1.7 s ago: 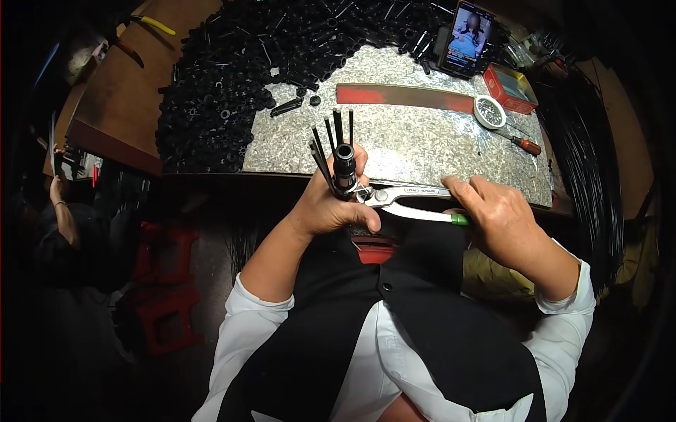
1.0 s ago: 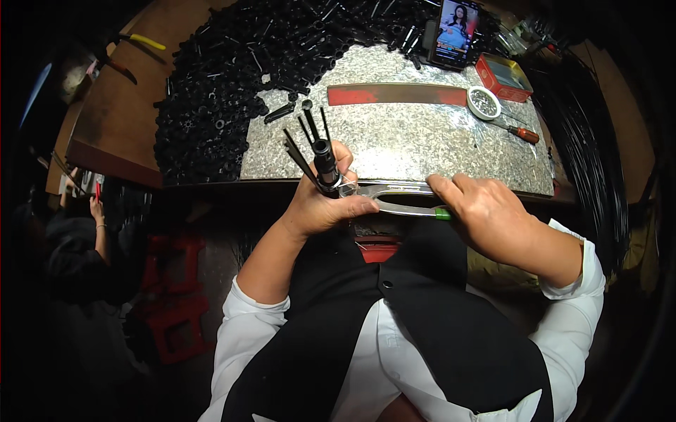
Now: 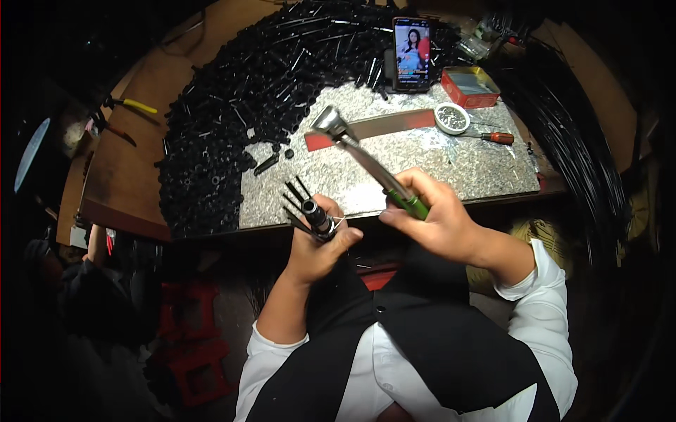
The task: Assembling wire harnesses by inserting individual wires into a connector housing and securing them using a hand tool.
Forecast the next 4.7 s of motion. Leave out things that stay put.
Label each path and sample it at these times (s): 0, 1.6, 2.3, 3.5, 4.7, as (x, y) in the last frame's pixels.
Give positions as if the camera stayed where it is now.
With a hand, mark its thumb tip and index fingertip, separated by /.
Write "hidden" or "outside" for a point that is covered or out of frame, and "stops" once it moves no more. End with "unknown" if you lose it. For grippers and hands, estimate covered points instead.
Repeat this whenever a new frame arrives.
green-handled pincers: (372, 164) (335, 173) (346, 161) (378, 200) (389, 205)
bundle of black ribs with runner: (315, 216) (315, 218) (307, 229) (295, 211) (310, 210)
left hand: (355, 229)/(334, 224) (349, 220)/(337, 226) (348, 231)/(334, 235) (349, 224)/(316, 227) (362, 232)/(336, 225)
right hand: (388, 218)/(393, 196) (356, 217)/(357, 193) (364, 215)/(370, 183) (428, 177)/(438, 184) (428, 191)/(435, 175)

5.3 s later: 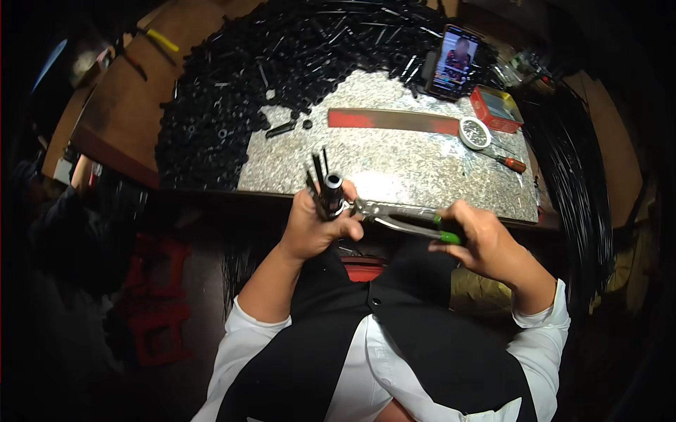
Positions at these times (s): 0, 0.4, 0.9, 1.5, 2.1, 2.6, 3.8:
green-handled pincers: (401, 222) (412, 266) (404, 257) (406, 240) (404, 219) (405, 213) (452, 120)
bundle of black ribs with runner: (328, 195) (338, 230) (323, 216) (333, 196) (345, 192) (339, 187) (314, 198)
left hand: (364, 238)/(355, 199) (369, 267)/(373, 225) (347, 265)/(360, 213) (362, 251)/(370, 202) (375, 245)/(374, 196) (376, 227)/(368, 193) (362, 239)/(352, 184)
right hand: (441, 249)/(445, 220) (437, 305)/(434, 293) (431, 283)/(431, 292) (437, 284)/(435, 262) (445, 243)/(418, 208) (426, 230)/(429, 220) (471, 134)/(473, 131)

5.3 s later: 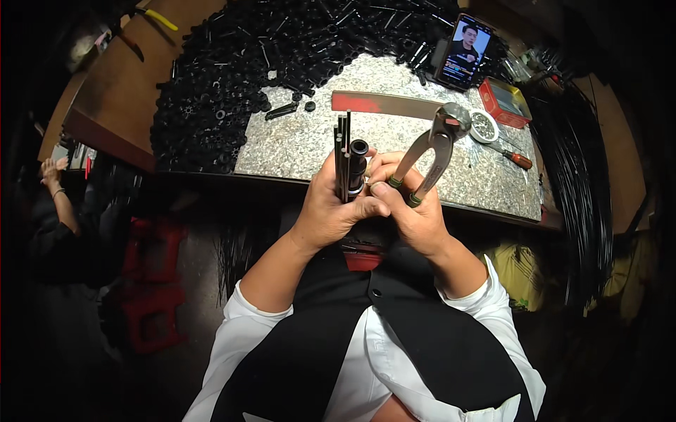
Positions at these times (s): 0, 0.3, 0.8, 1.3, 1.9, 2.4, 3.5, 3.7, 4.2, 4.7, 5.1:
green-handled pincers: (428, 156) (418, 158) (422, 161) (393, 163) (382, 205) (384, 203) (392, 204) (392, 199) (400, 212) (421, 194) (498, 176)
bundle of black ribs with runner: (350, 171) (353, 170) (355, 170) (341, 174) (314, 177) (316, 177) (330, 177) (317, 176) (312, 189) (296, 169) (242, 174)
left hand: (390, 210)/(370, 155) (389, 209)/(369, 151) (389, 211)/(370, 152) (377, 220)/(366, 156) (357, 219)/(356, 184) (368, 223)/(363, 178) (378, 218)/(370, 185) (368, 217)/(362, 176) (362, 232)/(364, 199) (341, 179)/(335, 168) (188, 122)/(204, 152)
right hand: (377, 189)/(372, 187) (377, 185)/(372, 186) (378, 187)/(372, 183) (368, 192)/(372, 185) (437, 215)/(405, 173) (427, 226)/(400, 168) (429, 211)/(406, 170) (425, 207)/(402, 166) (435, 220)/(408, 182) (409, 226)/(404, 169) (384, 263)/(380, 241)

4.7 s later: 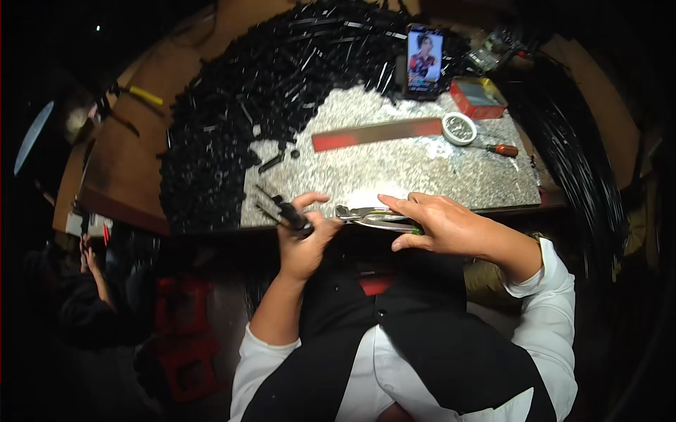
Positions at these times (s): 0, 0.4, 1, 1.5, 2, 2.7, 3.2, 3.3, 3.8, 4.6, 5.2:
green-handled pincers: (382, 218) (456, 184) stops
bundle of black ribs with runner: (289, 215) (242, 229) (428, 203) (351, 242) (347, 199) (350, 183) (362, 180) (364, 181) (366, 175) (357, 178) (355, 178)
small black round cap: (295, 154) (295, 154) (295, 154) (295, 154) (295, 154) (295, 154) (295, 154) (295, 154) (302, 132) (330, 130) (330, 129)
left hand: (331, 216)/(324, 207) (189, 193)/(208, 216) (350, 269)/(366, 252) (311, 199)/(285, 141) (327, 178)/(318, 172) (265, 128)/(273, 112) (262, 160)/(260, 160) (284, 156)/(282, 154) (301, 138)/(302, 129) (320, 142)/(327, 112) (328, 146)/(334, 112)
right hand: (402, 244)/(386, 193) (387, 283)/(379, 263) (395, 232)/(403, 219) (360, 283)/(362, 260) (337, 209)/(357, 209) (346, 179)/(346, 169) (357, 165)/(354, 152) (359, 164)/(357, 153) (359, 164)/(359, 157) (349, 167)/(342, 156) (348, 168)/(337, 155)

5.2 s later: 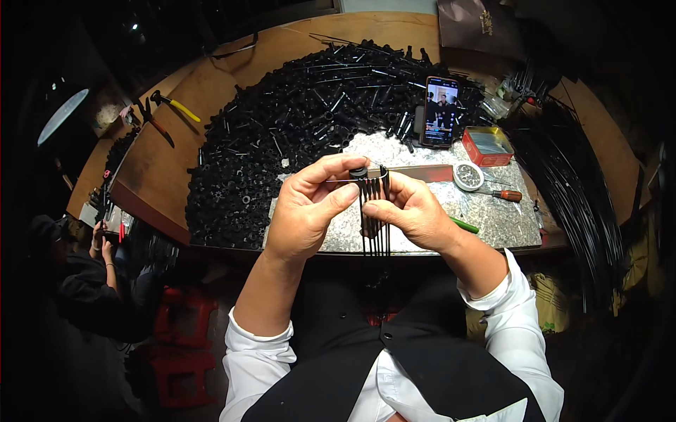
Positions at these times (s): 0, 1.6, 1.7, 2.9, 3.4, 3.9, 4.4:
bundle of black ribs with runner: (374, 214) (359, 235) (361, 232) (355, 235) (353, 236) (348, 241) (345, 228)
small black round cap: (358, 172) (354, 205) (356, 200) (341, 197) (334, 197) (333, 204) (331, 212)
left hand: (356, 186)/(362, 158) (342, 213)/(357, 194) (346, 204)/(360, 173) (352, 205)/(337, 195) (341, 203)/(335, 191) (344, 206)/(337, 195) (341, 216)/(329, 177)
right hand: (369, 206)/(360, 194) (359, 237)/(345, 235) (360, 230)/(346, 228) (352, 217)/(356, 225) (345, 220)/(356, 227) (342, 223)/(351, 227) (348, 239)/(361, 226)

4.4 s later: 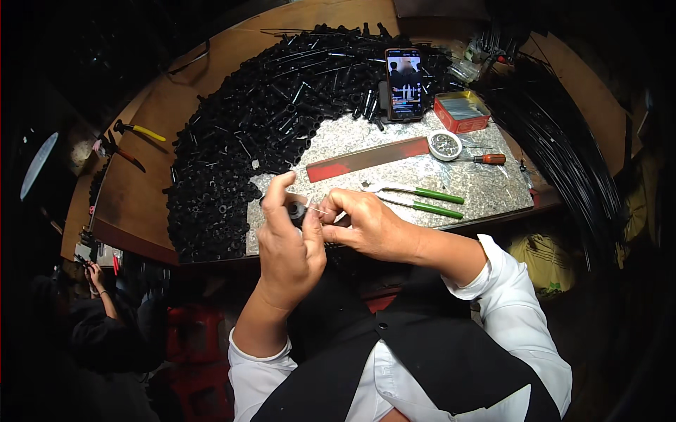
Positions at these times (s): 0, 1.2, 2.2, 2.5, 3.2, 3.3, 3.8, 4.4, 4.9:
green-handled pincers: (415, 198) (386, 196) (380, 208) (375, 219) (384, 283) (386, 282) (382, 278) (373, 262) (431, 158)
bundle of black ribs with runner: (317, 224) (309, 239) (320, 252) (320, 250) (327, 267) (327, 268) (322, 267) (324, 263) (327, 267)
small black round cap: (297, 210) (302, 227) (316, 245) (315, 245) (322, 264) (323, 264) (318, 263) (320, 260) (324, 262)
left hand: (310, 212)/(288, 175) (325, 222)/(313, 223) (360, 247)/(330, 213) (365, 241)/(335, 224) (356, 296)/(346, 257) (356, 296)/(346, 259) (351, 304)/(346, 262) (359, 278)/(344, 247) (364, 278)/(335, 232)
right hand: (324, 233)/(336, 218) (415, 221)/(427, 209) (409, 198)/(417, 174) (410, 209)/(412, 187) (415, 313)/(419, 299) (419, 313)/(413, 294) (417, 301)/(411, 288) (404, 273)/(394, 261) (444, 171)/(446, 167)

